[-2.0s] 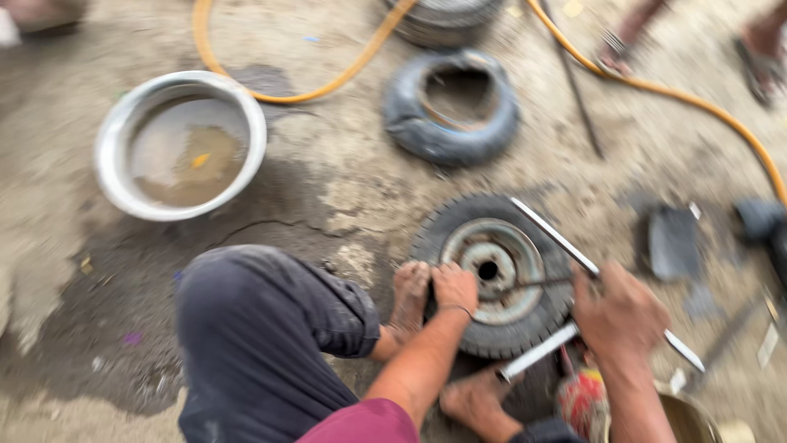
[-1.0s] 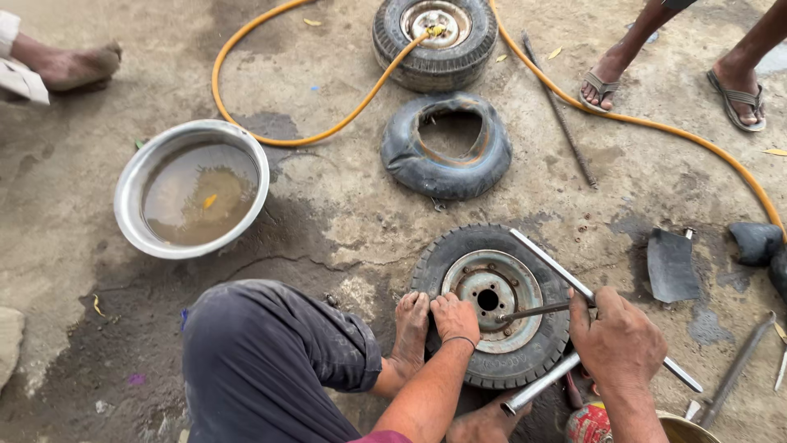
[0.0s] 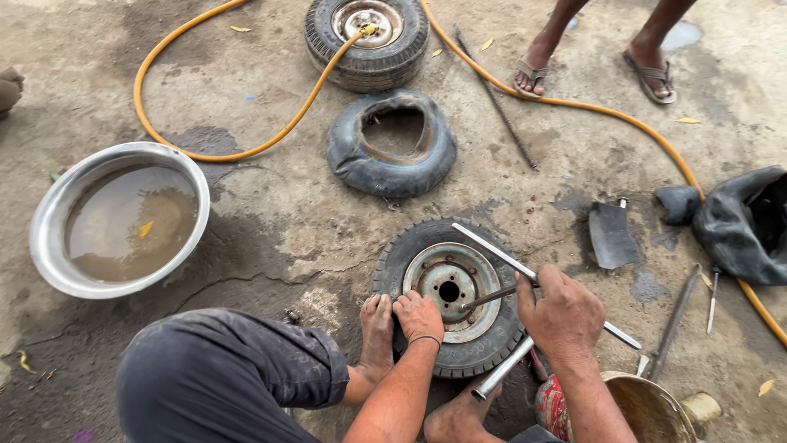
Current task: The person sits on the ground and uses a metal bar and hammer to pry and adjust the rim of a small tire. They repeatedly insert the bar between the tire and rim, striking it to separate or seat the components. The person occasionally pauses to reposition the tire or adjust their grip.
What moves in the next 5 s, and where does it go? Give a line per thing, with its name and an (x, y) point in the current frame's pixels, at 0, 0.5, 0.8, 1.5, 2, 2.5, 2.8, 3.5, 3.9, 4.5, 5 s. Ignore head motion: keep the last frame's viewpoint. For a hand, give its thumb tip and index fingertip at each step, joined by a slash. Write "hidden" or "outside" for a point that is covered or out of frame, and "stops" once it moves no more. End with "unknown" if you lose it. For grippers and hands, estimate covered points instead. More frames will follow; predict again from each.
metal T-handle socket wrench: (526, 278) (528, 276) (527, 275) (527, 278) (524, 280) (521, 277) (527, 275) (527, 274) (528, 273) (528, 275) (542, 262)
right hand: (522, 274)/(545, 293) (522, 276)/(545, 295) (524, 277)/(545, 293) (520, 276)/(542, 291) (516, 275)/(540, 290) (515, 275)/(538, 285) (520, 275)/(544, 287) (518, 273)/(540, 286) (520, 273)/(541, 286) (520, 274)/(542, 285) (531, 259)/(556, 276)

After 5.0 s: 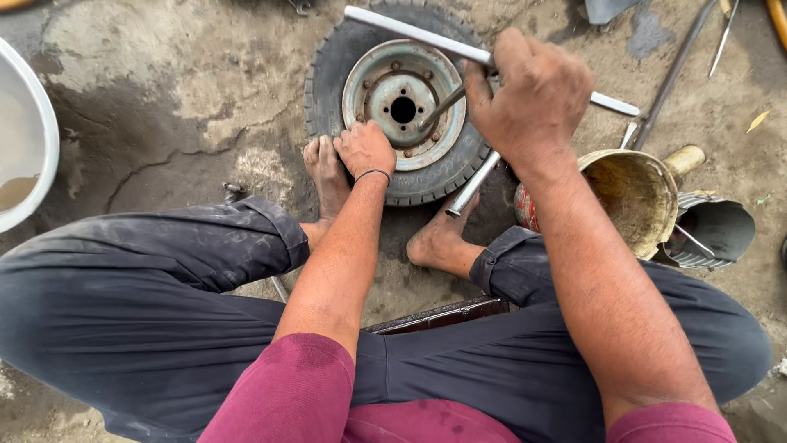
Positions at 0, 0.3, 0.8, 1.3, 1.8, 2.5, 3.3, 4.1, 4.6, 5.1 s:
metal T-handle socket wrench: (481, 64) (480, 71) (473, 71) (403, 56) (324, 69) (327, 81) (327, 84) (329, 80) (514, 74) (420, 113)
left hand: (374, 142)/(373, 145) (375, 144)/(373, 147) (389, 146)/(380, 138) (380, 110)/(374, 121) (343, 105)/(344, 130) (345, 102)/(348, 128) (344, 103)/(349, 129) (345, 103)/(346, 129) (437, 129)/(428, 140) (403, 148)/(408, 136)
right hand: (467, 64)/(500, 80) (471, 70)/(499, 80) (466, 67)/(495, 76) (464, 30)/(482, 27) (392, 144)/(397, 137) (384, 142)/(389, 140) (384, 142)/(392, 143) (387, 114)/(397, 116) unknown

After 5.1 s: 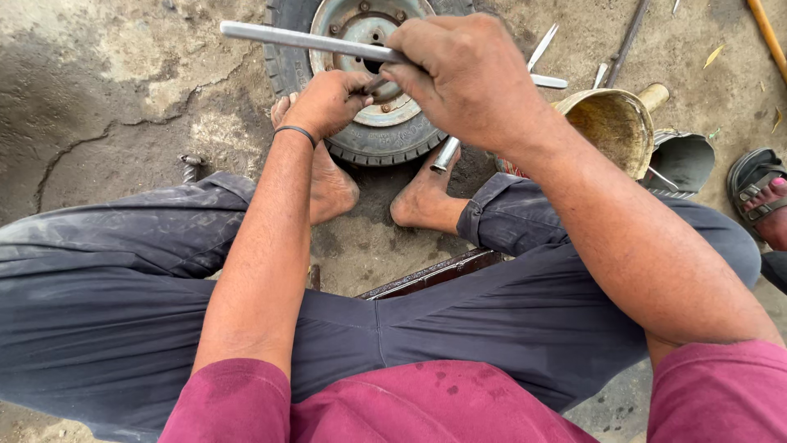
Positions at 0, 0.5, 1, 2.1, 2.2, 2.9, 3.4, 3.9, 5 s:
metal T-handle socket wrench: (393, 59) (390, 48) (375, 105) (339, 109) (343, 86) (436, 113) (337, 54) (417, 121) (418, 70)
left hand: (372, 102)/(376, 88) (370, 68)/(381, 59) (354, 32)/(381, 51) outside outside (395, 198)/(401, 132) outside (453, 111)/(460, 43) (410, 107)/(416, 13)
right hand: (397, 73)/(405, 59) (387, 71)/(388, 55) (475, 53)/outside (402, 185)/(419, 175) (388, 193)/(397, 182) (490, 30)/outside (415, 107)/(450, 107) (451, 116)/(450, 112) (458, 108)/(452, 93)

